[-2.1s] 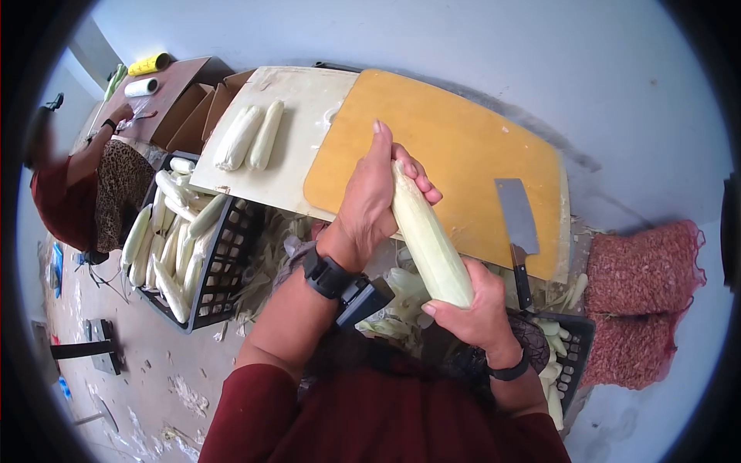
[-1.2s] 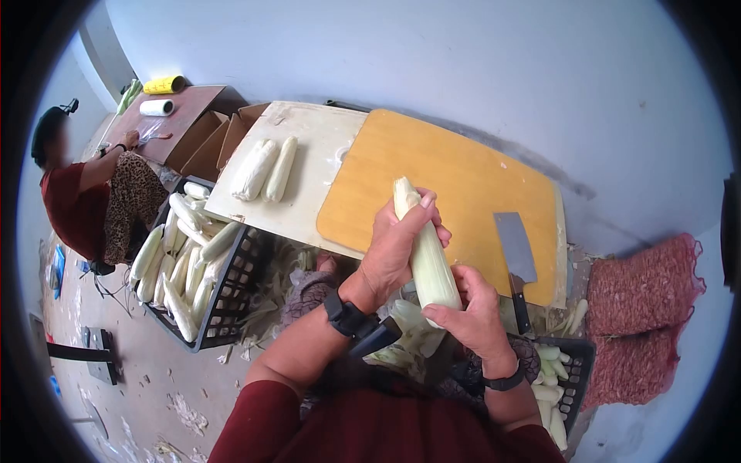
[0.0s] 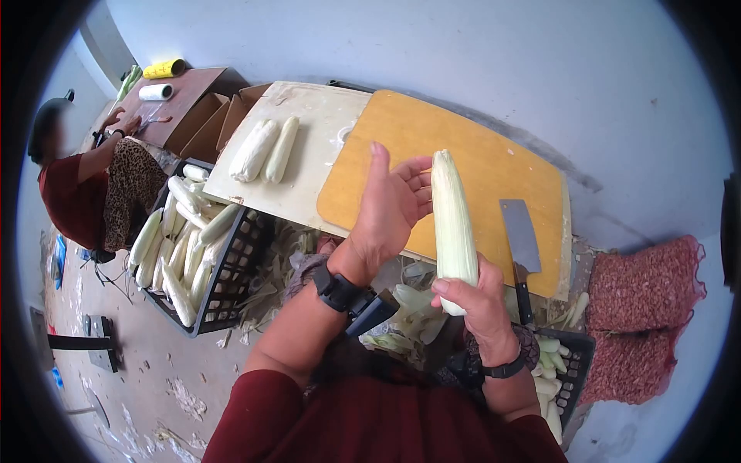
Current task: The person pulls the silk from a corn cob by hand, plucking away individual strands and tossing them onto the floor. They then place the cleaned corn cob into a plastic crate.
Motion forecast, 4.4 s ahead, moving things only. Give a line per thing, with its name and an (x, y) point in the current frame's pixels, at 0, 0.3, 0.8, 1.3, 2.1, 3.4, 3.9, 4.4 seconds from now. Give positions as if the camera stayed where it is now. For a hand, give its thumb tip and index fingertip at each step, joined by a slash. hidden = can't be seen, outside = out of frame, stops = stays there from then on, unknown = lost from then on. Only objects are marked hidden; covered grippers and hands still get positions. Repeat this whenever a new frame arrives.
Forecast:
pale green corn cob: (453, 231) (439, 231) (424, 236) (428, 244) (446, 232) (447, 233) (441, 242) (457, 244)
left hand: (370, 143)/(436, 161) (448, 168)/(451, 178) (395, 135)/(427, 183) (371, 142)/(427, 171) (466, 201)/(446, 195) (453, 179)/(459, 189) (432, 161)/(444, 187) (363, 135)/(400, 145)
right hand: (440, 284)/(439, 264) (422, 287)/(436, 269) (410, 292)/(432, 268) (427, 298)/(420, 277) (432, 278)/(455, 266) (435, 273)/(449, 259) (429, 278)/(434, 266) (469, 283)/(448, 273)

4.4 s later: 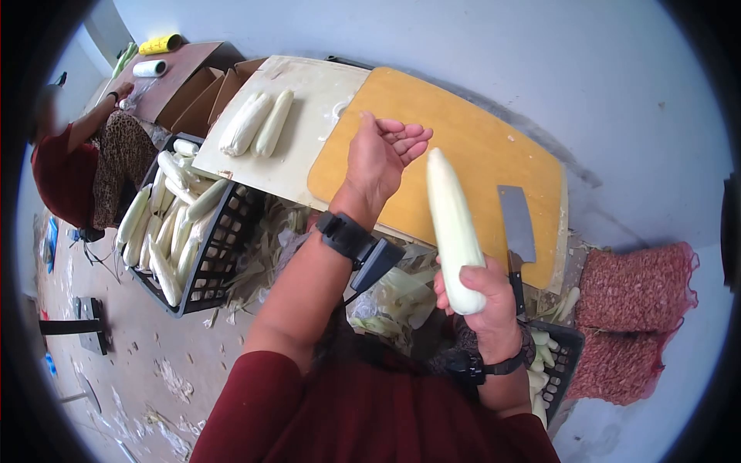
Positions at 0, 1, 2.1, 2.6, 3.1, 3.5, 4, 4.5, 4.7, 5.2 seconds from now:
pale green corn cob: (454, 228) (445, 232) (449, 230) (442, 232) (463, 225) (472, 220) (462, 201) (463, 209) (472, 224) (476, 233)
left hand: (360, 110)/(398, 121) (433, 136)/(452, 172) (432, 145)/(461, 177) (389, 134)/(455, 172) (415, 138)/(466, 153) (448, 200)/(472, 214) (461, 191)/(480, 209) (463, 201)/(477, 217) (471, 214)/(484, 232) (477, 226)/(485, 243)
right hand: (465, 270)/(442, 258) (452, 259)/(425, 253) (459, 266)/(424, 259) (464, 281)/(425, 267) (484, 269)/(440, 259) (476, 245)/(449, 241) (477, 230)/(465, 223) (494, 224)/(501, 214) (498, 225)/(502, 216) (504, 227)/(501, 227)

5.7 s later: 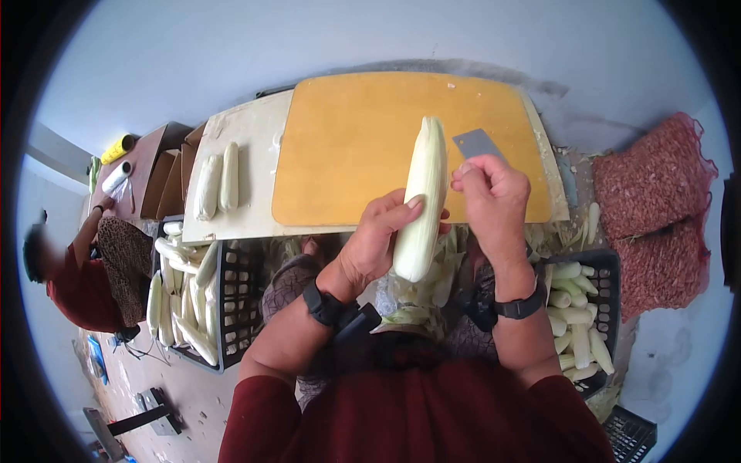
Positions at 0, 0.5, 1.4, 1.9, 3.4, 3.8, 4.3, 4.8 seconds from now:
pale green corn cob: (423, 199) (409, 189) (406, 206) (397, 200) (413, 201) stops
left hand: (418, 196)/(437, 198) (413, 186)/(427, 186) (386, 188)/(425, 197) (376, 177)/(421, 189) (391, 177)/(435, 186) (389, 176)/(432, 190) (387, 174)/(429, 184) (389, 176)/(430, 184)
right hand: (465, 169)/(462, 175) (463, 156)/(455, 165) (447, 165)/(442, 174) (434, 180)/(434, 172) (449, 189)/(449, 185) (454, 190)/(453, 190) (446, 194)/(453, 163) (443, 192)/(439, 175)

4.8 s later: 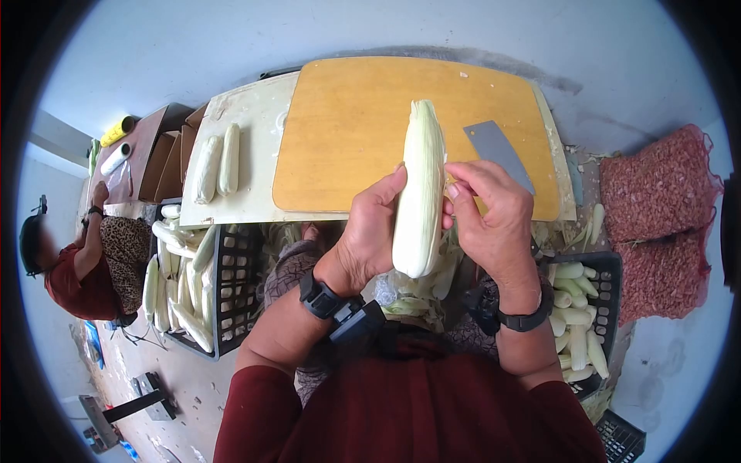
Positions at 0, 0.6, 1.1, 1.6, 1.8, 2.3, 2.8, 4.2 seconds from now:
left hand: (400, 164)/(442, 176) (402, 166)/(441, 177) (401, 168)/(441, 180) (404, 169)/(441, 182) (400, 167)/(442, 180) (391, 162)/(436, 176) (386, 157)/(437, 171) (386, 155)/(437, 169)
right hand: (456, 185)/(453, 167) (450, 187)/(452, 182) (451, 188)/(452, 187) (455, 191)/(460, 191) (459, 197)/(461, 197) (460, 197)/(457, 205) (446, 205)/(458, 196) (455, 223)/(462, 227)

